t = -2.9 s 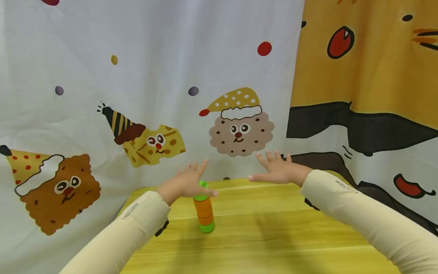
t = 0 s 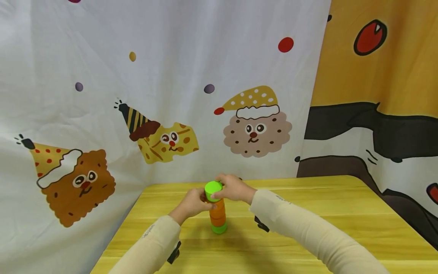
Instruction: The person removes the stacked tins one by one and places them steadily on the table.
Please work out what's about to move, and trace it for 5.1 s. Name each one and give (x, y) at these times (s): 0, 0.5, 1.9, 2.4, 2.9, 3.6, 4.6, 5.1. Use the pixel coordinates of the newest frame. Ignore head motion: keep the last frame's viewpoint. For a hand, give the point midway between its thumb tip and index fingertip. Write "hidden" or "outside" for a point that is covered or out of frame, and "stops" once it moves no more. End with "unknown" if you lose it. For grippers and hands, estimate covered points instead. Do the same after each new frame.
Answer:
green round tin: (214, 190) (221, 181) (243, 217) (244, 222) stops
right hand: (213, 192) (220, 183) (243, 219) (245, 224) (245, 225) (222, 198) (213, 201) (216, 198)

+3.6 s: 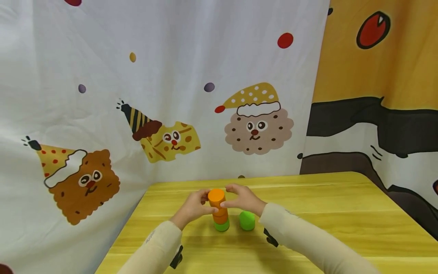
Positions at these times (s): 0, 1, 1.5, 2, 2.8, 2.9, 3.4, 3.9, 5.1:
orange round tin: (217, 198) (216, 198) (218, 195) (230, 193) (250, 198) (253, 199) (260, 206) (264, 213) (264, 220)
right hand: (224, 196) (215, 199) (217, 195) (229, 193) (251, 199) (253, 199) (261, 207) (265, 214) (264, 222)

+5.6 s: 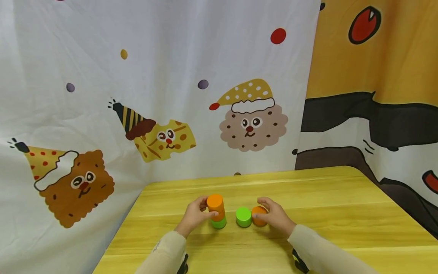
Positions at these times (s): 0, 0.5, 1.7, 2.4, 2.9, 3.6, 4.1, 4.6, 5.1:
orange round tin: (216, 203) (215, 204) (215, 203) (215, 201) (223, 200) (240, 199) (258, 200) (268, 202) (275, 205)
right hand: (256, 208) (226, 201) (215, 204) (214, 201) (223, 201) (241, 201) (258, 201) (269, 203) (275, 206)

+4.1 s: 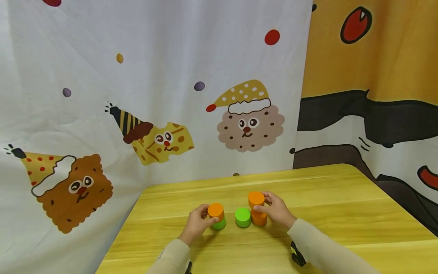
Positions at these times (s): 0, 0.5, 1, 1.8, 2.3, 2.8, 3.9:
orange round tin: (257, 200) (267, 202) (274, 204) (277, 212) stops
right hand: (257, 201) (268, 203) (274, 206) (278, 214) (278, 217) (277, 216) (234, 205)

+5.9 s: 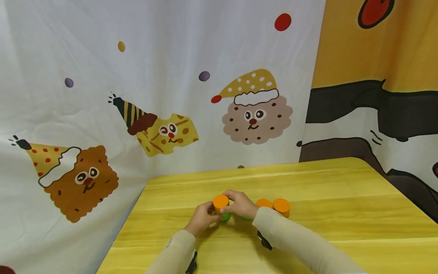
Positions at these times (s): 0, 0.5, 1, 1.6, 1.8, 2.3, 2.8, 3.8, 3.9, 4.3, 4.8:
orange round tin: (221, 203) (226, 200) (244, 193) (266, 193) (274, 194) (288, 196) (298, 200) (299, 207) stops
green round tin: (224, 215) (222, 212) (223, 211) (222, 211) (222, 212) (223, 211) (223, 212) (223, 211) (223, 211) (223, 211) (231, 210)
right hand: (221, 203) (226, 200) (244, 193) (267, 192) (276, 192) (291, 194) (300, 198) (301, 208) stops

